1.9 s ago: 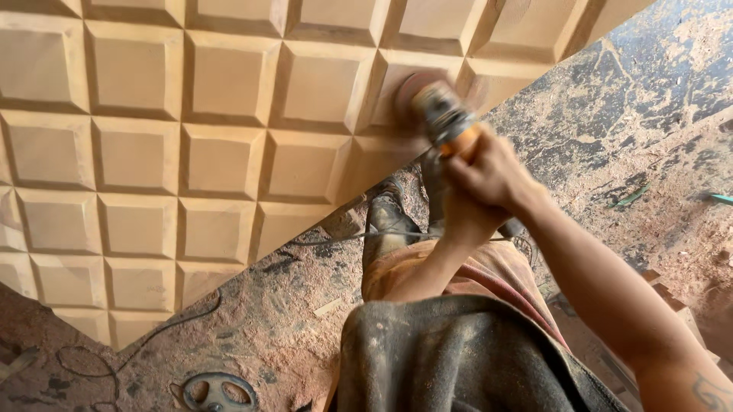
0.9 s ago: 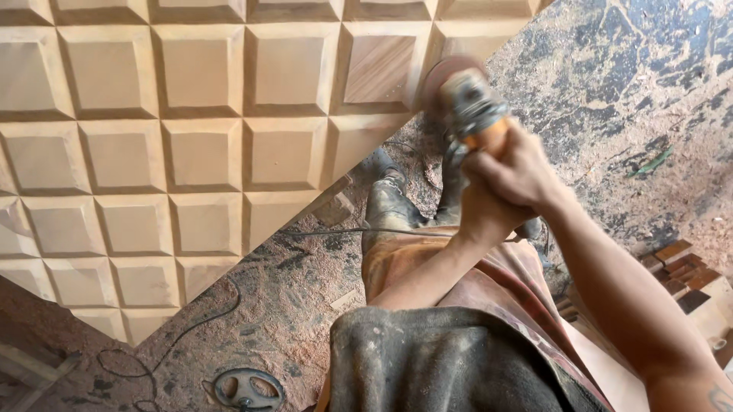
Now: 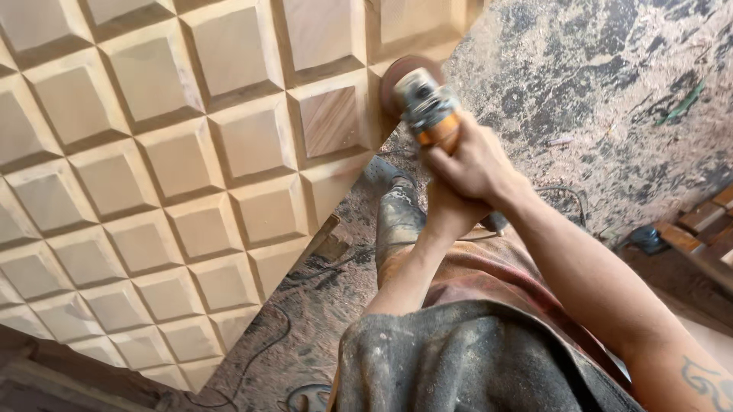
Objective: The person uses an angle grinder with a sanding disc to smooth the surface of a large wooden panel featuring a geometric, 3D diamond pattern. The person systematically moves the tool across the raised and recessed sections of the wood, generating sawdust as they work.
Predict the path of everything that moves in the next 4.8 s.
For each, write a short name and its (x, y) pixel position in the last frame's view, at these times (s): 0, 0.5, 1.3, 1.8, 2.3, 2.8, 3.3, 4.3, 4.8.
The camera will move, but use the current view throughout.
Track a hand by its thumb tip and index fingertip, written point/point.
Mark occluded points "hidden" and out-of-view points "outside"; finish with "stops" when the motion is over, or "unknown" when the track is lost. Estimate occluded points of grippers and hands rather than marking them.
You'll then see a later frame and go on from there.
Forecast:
orange corded angle grinder: (434, 122) (434, 121) (433, 139) (452, 72) (490, 14) (440, 27) (455, 4) (478, 52) (484, 42)
left hand: (509, 190)/(486, 152) (493, 193)/(472, 146) (509, 190)/(485, 152) (531, 140)/(486, 98) (566, 88)/(531, 49) (534, 77)/(485, 33) (528, 86)/(491, 53) (576, 76)/(536, 54) (582, 68)/(551, 44)
right hand: (434, 151)/(445, 111) (426, 147)/(441, 114) (438, 166)/(448, 140) (449, 108)/(458, 77) (481, 42)/(485, 6) (437, 55)/(457, 27) (442, 28)/(452, 0) (479, 75)/(499, 47) (498, 56)/(503, 41)

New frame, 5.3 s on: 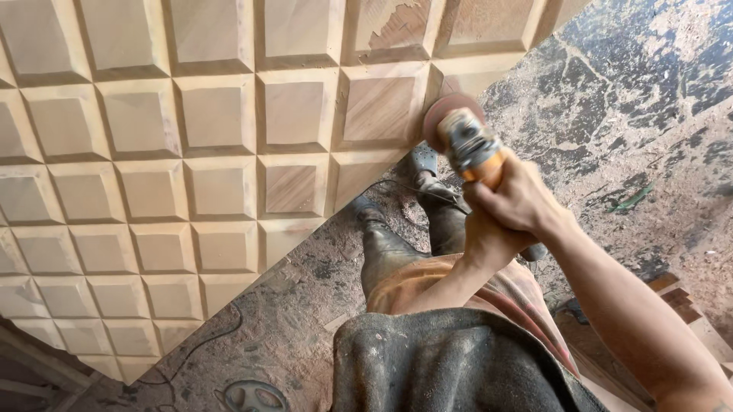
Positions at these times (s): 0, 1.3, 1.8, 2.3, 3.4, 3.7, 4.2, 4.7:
orange corded angle grinder: (482, 162) (501, 130) (478, 159) (488, 138) (271, 378) outside outside outside
left hand: (547, 222)/(516, 182) (548, 202)/(531, 163) (538, 219)/(519, 179) (547, 199)/(521, 161) outside/(217, 408) outside outside outside
right hand: (472, 184)/(481, 160) (491, 152)/(501, 129) (475, 179)/(487, 147) (482, 157)/(494, 133) (280, 384)/(276, 375) outside outside outside

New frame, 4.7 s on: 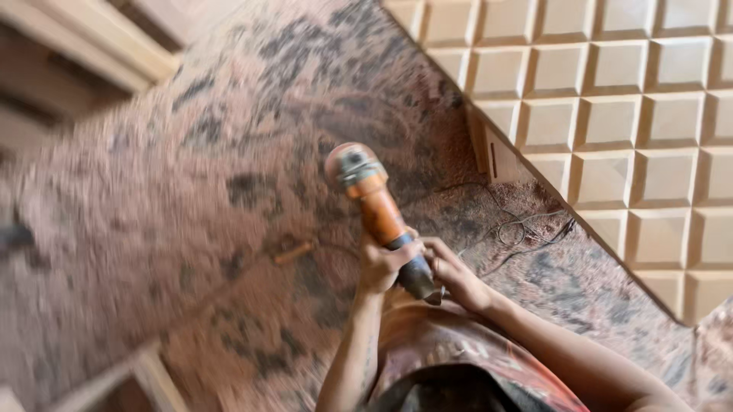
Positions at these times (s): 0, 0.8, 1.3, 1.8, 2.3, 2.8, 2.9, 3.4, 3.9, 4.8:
orange corded angle grinder: (379, 209) outside outside outside outside outside outside outside outside outside
left hand: (417, 243)/(404, 219) outside outside outside outside outside outside outside outside outside
right hand: (429, 267)/(410, 249) (393, 183)/(416, 192) outside/(289, 14) outside outside outside outside outside outside outside

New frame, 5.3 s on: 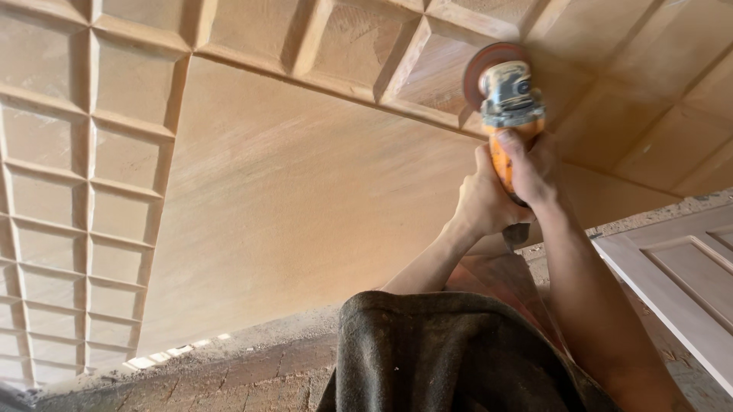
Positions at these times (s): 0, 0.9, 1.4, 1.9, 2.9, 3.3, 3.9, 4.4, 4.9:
orange corded angle grinder: (513, 137) (501, 159) (508, 148) (459, 124) (498, 70) (592, 47) (575, 31) (564, 19) (587, 49)
left hand: (532, 213)/(491, 155) (539, 216)/(493, 170) (539, 209)/(497, 163) (515, 187)/(465, 136) (544, 143)/(489, 96) (602, 143)/(555, 82) (585, 136)/(541, 64) (574, 123)/(532, 54) (604, 146)/(554, 86)
right hand: (502, 132)/(494, 121) (491, 159)/(488, 143) (500, 147)/(495, 127) (450, 131)/(452, 116) (488, 65)/(484, 62) (584, 35)/(568, 34) (564, 16)/(549, 11) outside (578, 40)/(566, 25)

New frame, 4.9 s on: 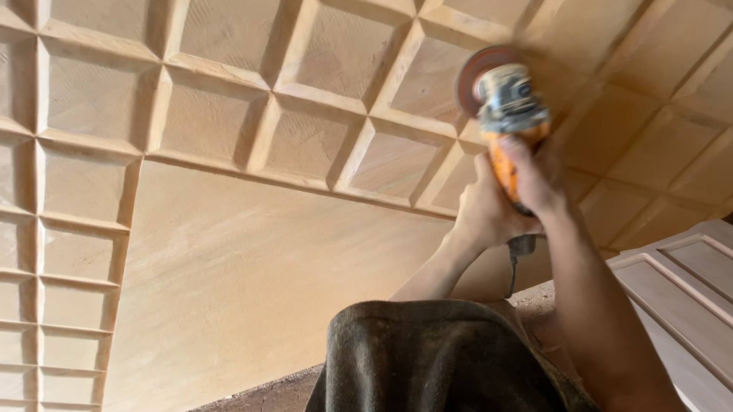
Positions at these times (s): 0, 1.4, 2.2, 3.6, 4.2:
orange corded angle grinder: (517, 140) (480, 132) (397, 95) (404, 133) (439, 124)
left hand: (540, 223)/(494, 165) (513, 223)/(463, 159) (437, 184)/(389, 123) (438, 212)/(393, 154) (472, 206)/(422, 147)
right hand: (505, 138)/(496, 119) (475, 134)/(468, 124) (382, 90)/(379, 76) (387, 129)/(384, 111) (428, 127)/(425, 116)

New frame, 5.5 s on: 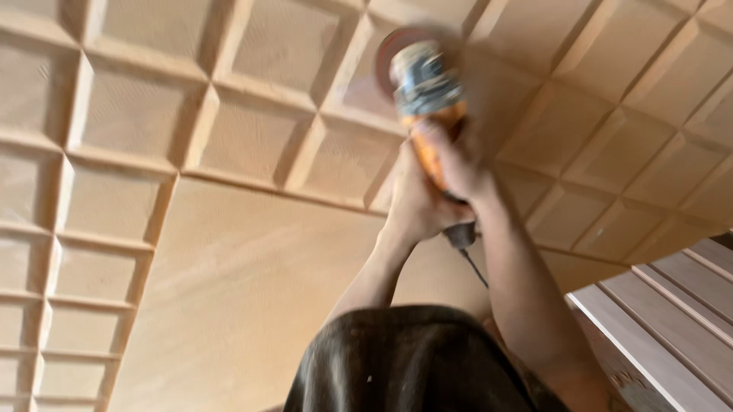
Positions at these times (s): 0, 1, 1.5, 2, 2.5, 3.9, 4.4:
orange corded angle grinder: (436, 128) (395, 189) (436, 188) (418, 184) (417, 176) (430, 210) (383, 207)
left hand: (483, 206)/(427, 125) (446, 248)/(387, 201) (471, 264)/(426, 207) (456, 257)/(398, 193) (447, 258)/(393, 189) (473, 267)/(422, 219) (435, 264)/(388, 212)
right hand: (428, 122)/(419, 111) (385, 197)/(380, 181) (424, 189)/(418, 178) (406, 185)/(405, 168) (411, 173)/(409, 155) (411, 216)/(410, 204) (369, 220)/(374, 202)

